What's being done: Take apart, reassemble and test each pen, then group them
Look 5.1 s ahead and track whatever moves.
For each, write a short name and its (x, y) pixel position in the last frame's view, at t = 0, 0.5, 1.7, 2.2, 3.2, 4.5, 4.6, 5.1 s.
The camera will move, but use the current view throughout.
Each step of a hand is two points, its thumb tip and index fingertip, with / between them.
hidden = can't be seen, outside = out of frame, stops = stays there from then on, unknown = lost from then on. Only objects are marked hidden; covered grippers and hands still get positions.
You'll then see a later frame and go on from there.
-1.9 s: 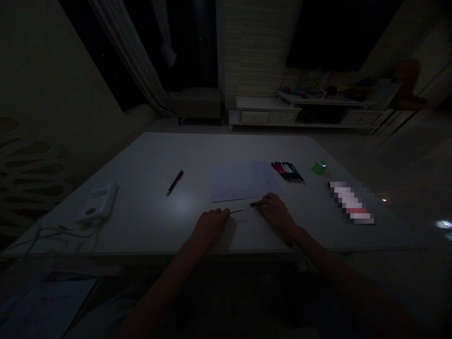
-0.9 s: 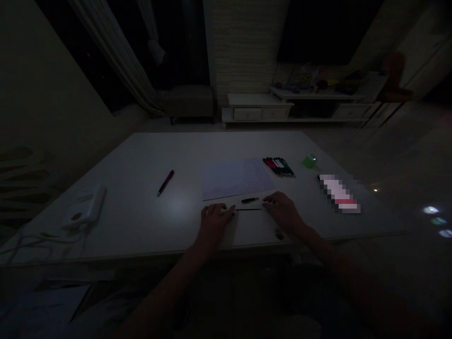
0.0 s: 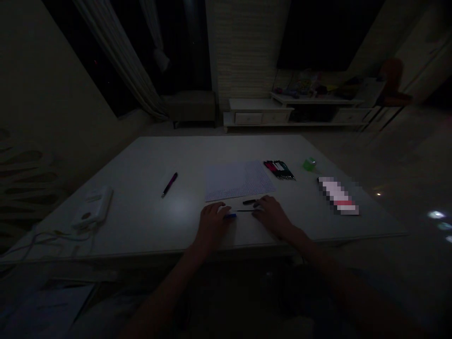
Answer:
blue pen: (230, 216) (230, 213) (216, 214) (224, 216) (225, 215) (234, 214) (234, 215) (237, 212)
black grip section of the blue pen: (249, 202) (249, 202) (249, 202) (249, 202) (249, 202) (248, 210) (247, 212) hidden
thin pen refill: (246, 211) (247, 210) (231, 204) (238, 209) (238, 208) hidden hidden hidden
left hand: (229, 218)/(229, 209) (231, 214)/(233, 211) (226, 210)/(226, 212) (230, 214)/(231, 214) (231, 213)/(232, 213) (238, 218)/(239, 213) stops
right hand: (257, 212)/(256, 208) (254, 211)/(253, 212) (249, 205)/(248, 205) (249, 206)/(246, 206) (251, 202)/(251, 200) (245, 214)/(244, 214) (244, 214)/(244, 213) (245, 210)/(246, 214)

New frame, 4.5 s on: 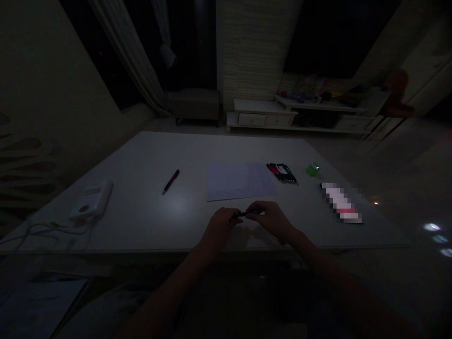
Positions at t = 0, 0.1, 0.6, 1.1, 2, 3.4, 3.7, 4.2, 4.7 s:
blue pen: (236, 216) (236, 217) (239, 214) (242, 212) (243, 211) (238, 215) (235, 214) (231, 218) (266, 176)
left hand: (239, 220)/(241, 214) (239, 219)/(241, 215) (239, 218)/(241, 213) (238, 216)/(240, 212) (239, 216)/(240, 211) (235, 219)/(235, 216) (229, 217)/(230, 215) (227, 218)/(230, 216) (218, 208)/(224, 196)
right hand: (247, 216)/(247, 215) (247, 216)/(246, 215) (247, 212)/(248, 216) (247, 208)/(251, 221) (250, 204)/(255, 218) (242, 212)/(246, 223) (241, 208)/(251, 226) (233, 222)/(237, 230) (264, 178)/(264, 187)

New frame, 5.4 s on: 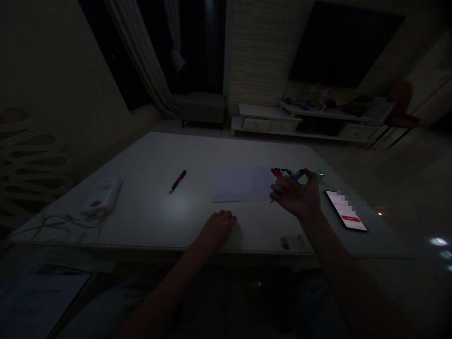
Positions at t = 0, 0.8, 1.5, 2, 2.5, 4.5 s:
blue pen: (291, 182) (281, 178) (249, 183) (249, 183) (250, 183) hidden
red pen: (178, 181) (178, 181) (178, 181) (178, 181) (178, 181) (191, 170)
left hand: (229, 226)/(234, 226) (230, 228)/(236, 225) (244, 222)/(241, 208) (244, 222)/(241, 207) (244, 222)/(241, 208) (191, 177)/(192, 179)
right hand: (306, 169)/(299, 186) (298, 164)/(282, 174) (238, 181)/(236, 184) (238, 186)/(237, 190) (239, 185)/(238, 187) (269, 192)/(266, 190)

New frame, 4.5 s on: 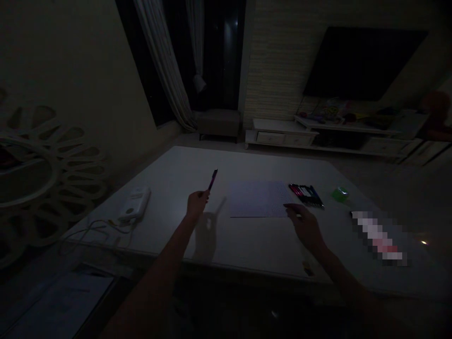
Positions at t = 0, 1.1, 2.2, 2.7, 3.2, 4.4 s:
red pen: (211, 183) (260, 217) (260, 218) (260, 218) (257, 218) hidden
left hand: (213, 191)/(212, 192) (251, 219)/(257, 221) (252, 221)/(256, 220) (252, 222)/(255, 222) (251, 222)/(253, 221) (235, 230)/(239, 228)
right hand: (289, 210)/(285, 206) (270, 221)/(269, 223) (271, 216)/(269, 219) (270, 217)/(268, 220) (268, 217)/(268, 220) (268, 222)/(267, 221)

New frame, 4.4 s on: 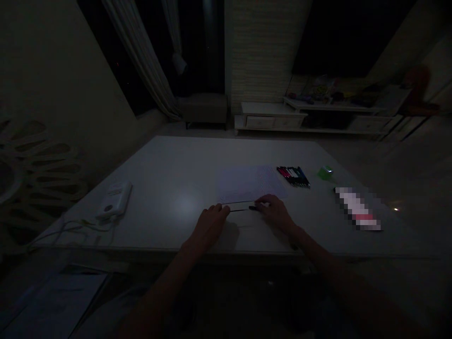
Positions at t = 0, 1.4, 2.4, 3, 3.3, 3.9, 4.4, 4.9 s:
red pen: hidden hidden (244, 219) (244, 219) (247, 219) (235, 214) (233, 212) (244, 217)
thin pen refill: (237, 210) (255, 215) (254, 211) (254, 211) (253, 212) (252, 213) (255, 211) (251, 216)
left hand: (222, 217)/(227, 215) (240, 229)/(244, 222) (194, 206)/(187, 196) (216, 205)/(213, 193) (252, 224)/(251, 216) (238, 216)/(238, 214) (235, 212)/(236, 211) (243, 220)/(248, 218)
right hand: (256, 206)/(255, 205) (267, 217)/(266, 216) (296, 213)/(299, 201) (285, 208)/(288, 197) (261, 218)/(261, 214) (264, 215)/(263, 216) (267, 213)/(265, 214) (257, 219)/(253, 216)

